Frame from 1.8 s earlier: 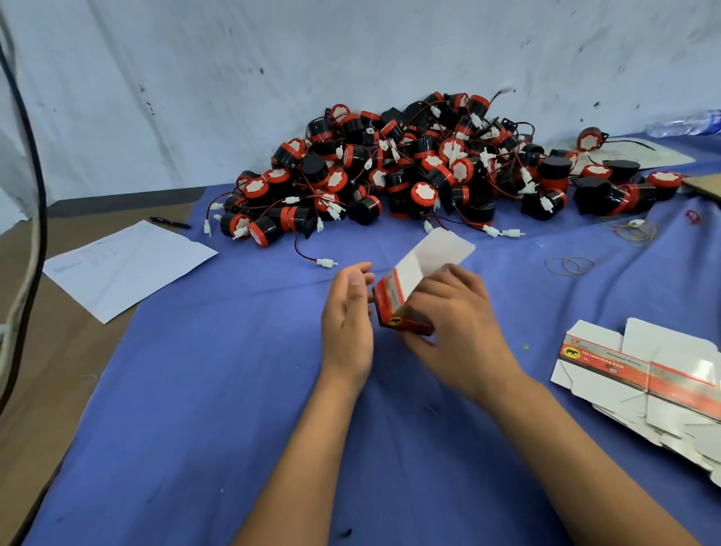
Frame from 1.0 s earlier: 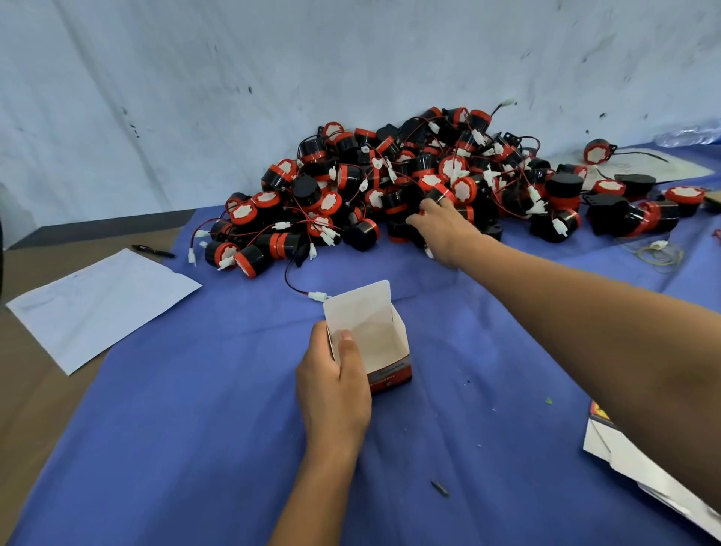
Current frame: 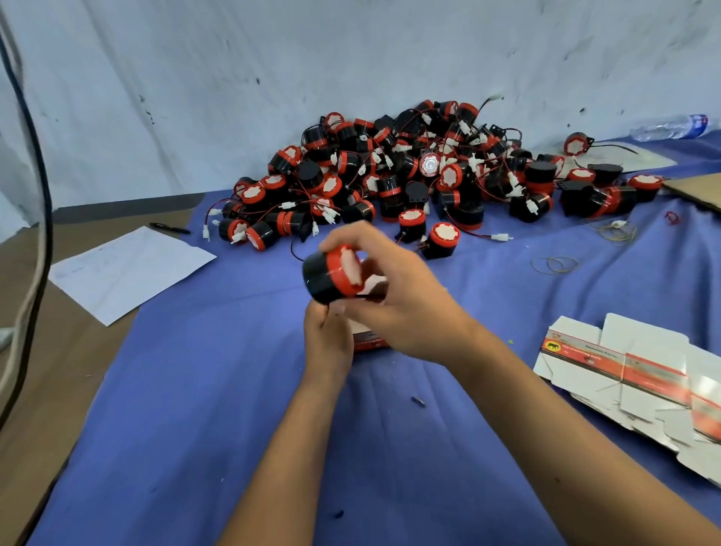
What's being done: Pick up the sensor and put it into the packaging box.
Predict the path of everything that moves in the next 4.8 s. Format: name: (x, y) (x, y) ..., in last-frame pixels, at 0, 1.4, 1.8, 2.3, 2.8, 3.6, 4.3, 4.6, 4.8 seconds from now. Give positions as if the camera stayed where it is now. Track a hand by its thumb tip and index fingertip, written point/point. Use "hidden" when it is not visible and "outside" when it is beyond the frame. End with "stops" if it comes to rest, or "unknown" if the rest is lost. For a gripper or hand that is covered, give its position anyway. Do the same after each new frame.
red and white packaging box: (367, 332) (379, 327) (376, 304) (380, 322) (390, 325) (387, 301) (388, 322) (397, 320) (396, 321)
left hand: (348, 294)/(362, 283) (376, 307)/(364, 302) (368, 310)/(363, 307) (373, 314)/(367, 309) (386, 315)/(376, 307) (396, 335)/(385, 301) (365, 325)/(376, 299) (387, 333)/(386, 300) (389, 332)/(388, 298)
right hand: (342, 304)/(327, 254) (369, 286)/(364, 288) (383, 307)/(373, 315) (375, 293)/(364, 298) (379, 299)/(365, 308) (388, 324)/(377, 338) (407, 327)/(390, 309) (394, 335)/(402, 314) (395, 335)/(392, 308)

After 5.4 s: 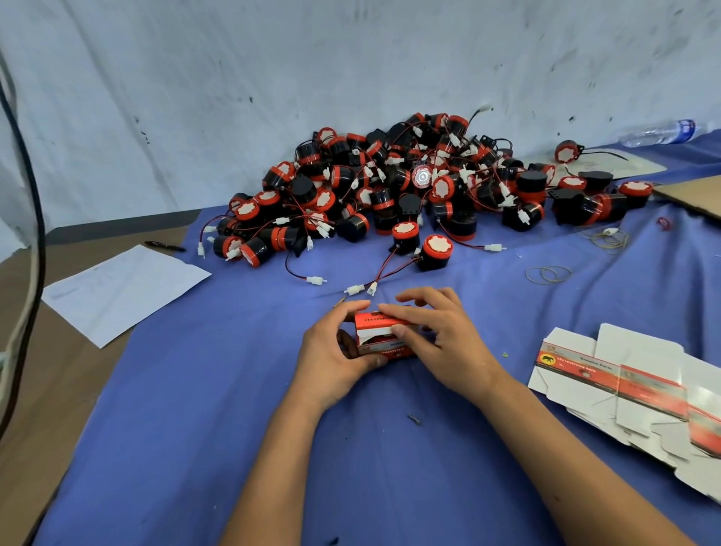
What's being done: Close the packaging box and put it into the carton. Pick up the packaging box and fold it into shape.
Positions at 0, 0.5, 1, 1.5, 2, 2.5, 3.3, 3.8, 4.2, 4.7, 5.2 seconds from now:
red and white packaging box: (382, 334) (386, 334) (398, 334) (389, 335) outside hidden hidden hidden hidden hidden hidden
red and white packaging box: (604, 376) (604, 376) (604, 376) (604, 376) (604, 376) (604, 376) (579, 381) (506, 292) (486, 274) (422, 293) (410, 320)
left hand: (385, 358)/(369, 301) (386, 341)/(375, 331) (376, 346)/(383, 341) (385, 346)/(392, 338) outside outside (538, 349)/(530, 349) (463, 270)/(472, 278) (463, 292)/(458, 278) (414, 338)/(410, 279) (431, 334)/(401, 271)
right hand: (396, 325)/(383, 304) (398, 340)/(392, 327) (420, 355)/(395, 321) (412, 355)/(406, 336) outside unknown

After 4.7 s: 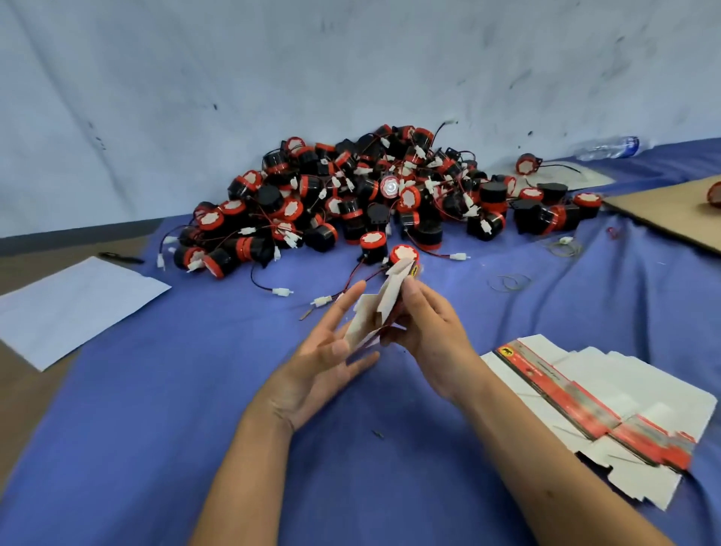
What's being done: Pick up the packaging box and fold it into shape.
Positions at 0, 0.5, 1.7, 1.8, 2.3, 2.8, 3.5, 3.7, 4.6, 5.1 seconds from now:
red and white packaging box: (383, 306) (372, 333) (348, 316) (351, 316) (311, 311) (351, 315) (340, 316) (362, 314) (379, 311) (367, 314)
left hand: (373, 353)/(373, 291) (392, 347)/(365, 283) (361, 312)/(325, 276) (367, 313)/(326, 272) (302, 288)/(298, 280) (346, 290)/(336, 275) (335, 296)/(330, 275) (324, 294)/(346, 270) (353, 302)/(362, 276) (336, 299)/(348, 279)
right hand: (402, 281)/(377, 298) (382, 294)/(359, 318) (365, 346)/(336, 293) (370, 347)/(339, 297) (352, 331)/(339, 301) (359, 324)/(363, 312) (351, 331)/(348, 305) (358, 317)/(360, 308) (374, 320)/(370, 300) (356, 329)/(359, 299)

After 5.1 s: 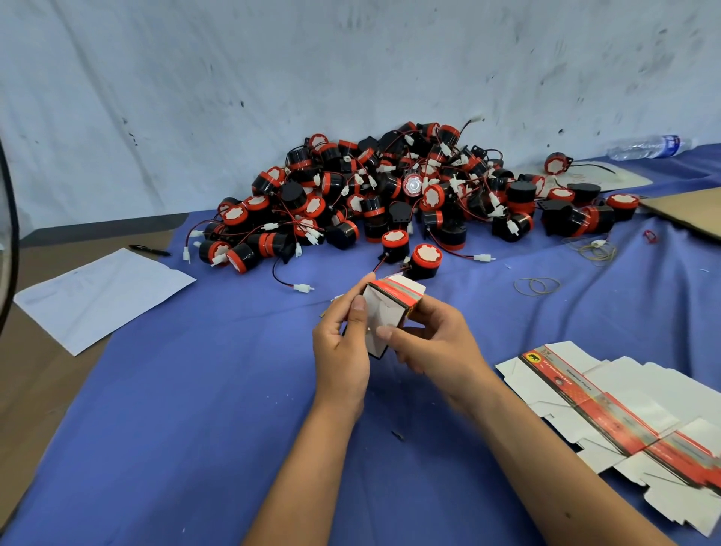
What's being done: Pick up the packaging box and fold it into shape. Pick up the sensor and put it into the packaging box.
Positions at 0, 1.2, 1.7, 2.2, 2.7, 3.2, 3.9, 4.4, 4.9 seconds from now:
red and white packaging box: (390, 312) (403, 315) (388, 312) (363, 329) (353, 331) (363, 341) (355, 333) (364, 318) (379, 330)
black and red wired sensor: (424, 260) (424, 260) (424, 260) (419, 263) (420, 348) (353, 293) (356, 315) (369, 324) (384, 335)
left hand: (359, 296)/(371, 275) (374, 301)/(383, 284) (397, 310)/(378, 291) (326, 320)/(339, 316) (323, 319)/(328, 317) (338, 329)/(346, 311) (343, 331)/(357, 314) (346, 315)/(357, 315) (363, 323)/(361, 310)
right hand: (379, 327)/(382, 296) (390, 328)/(389, 310) (402, 356)/(380, 353) (452, 274)/(407, 244) (414, 312)/(429, 298) (340, 293)/(344, 283) (352, 326)/(364, 302) (369, 338)/(366, 330) (423, 320)/(434, 311)

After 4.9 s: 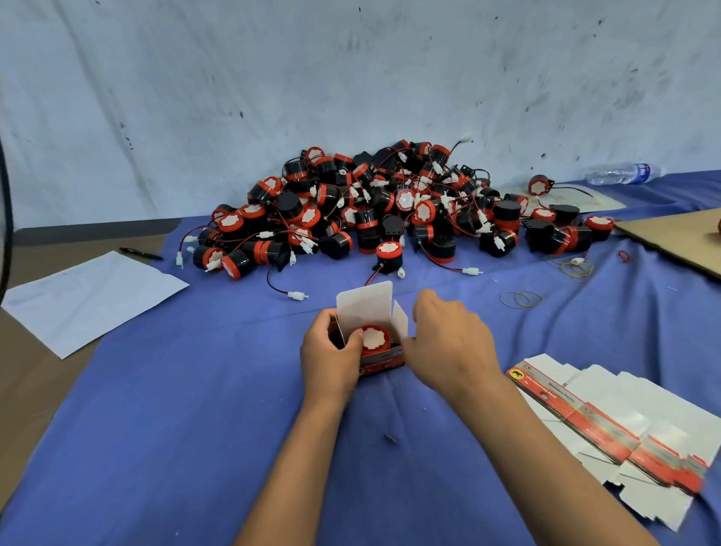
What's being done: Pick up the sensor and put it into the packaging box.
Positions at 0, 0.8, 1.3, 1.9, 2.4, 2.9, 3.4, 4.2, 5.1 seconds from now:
red and white packaging box: (373, 338) (378, 332) (375, 331) (377, 329) (382, 337) (383, 338) (389, 340) (393, 343) (402, 352)
left hand: (358, 331)/(356, 319) (383, 327)/(369, 322) (377, 327)/(370, 329) (365, 332)/(365, 338) (382, 330)/(370, 324) (373, 331)/(372, 331) (359, 322)/(358, 342) (387, 344)/(382, 343) (393, 329)/(392, 327)
right hand: (416, 329)/(427, 321) (394, 324)/(391, 318) (387, 313)/(380, 322) (372, 322)/(368, 327) (401, 320)/(397, 327) (405, 322)/(392, 320) (419, 327)/(401, 329) (387, 324)/(394, 340) (355, 290)/(366, 291)

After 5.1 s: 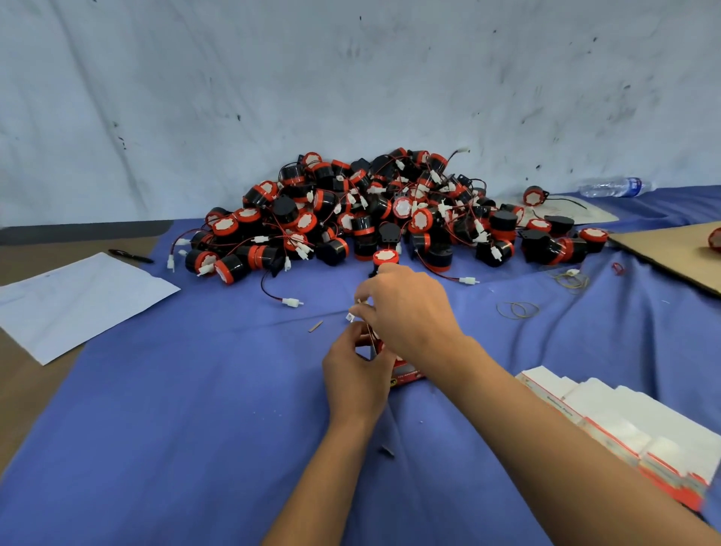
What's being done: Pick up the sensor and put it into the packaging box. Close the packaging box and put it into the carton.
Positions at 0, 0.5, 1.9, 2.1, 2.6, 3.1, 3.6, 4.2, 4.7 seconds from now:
red and white packaging box: (399, 362) (405, 360) (396, 363) (396, 367) (394, 369) (385, 363) (382, 361) stops
left hand: (390, 339)/(389, 337) (393, 348)/(398, 332) (391, 352)/(387, 337) (380, 336)/(384, 335) (396, 365)/(391, 338) (382, 374)/(376, 358) (378, 383)/(372, 333) (380, 386)/(379, 334) (376, 359)/(376, 346)
right hand: (352, 298)/(363, 299) (388, 331)/(396, 328) (412, 335)/(401, 325) (411, 340)/(403, 341) (400, 344)/(399, 324) (382, 378)/(392, 361) (387, 356)/(383, 335) (391, 341)/(376, 329) (392, 350)/(394, 346)

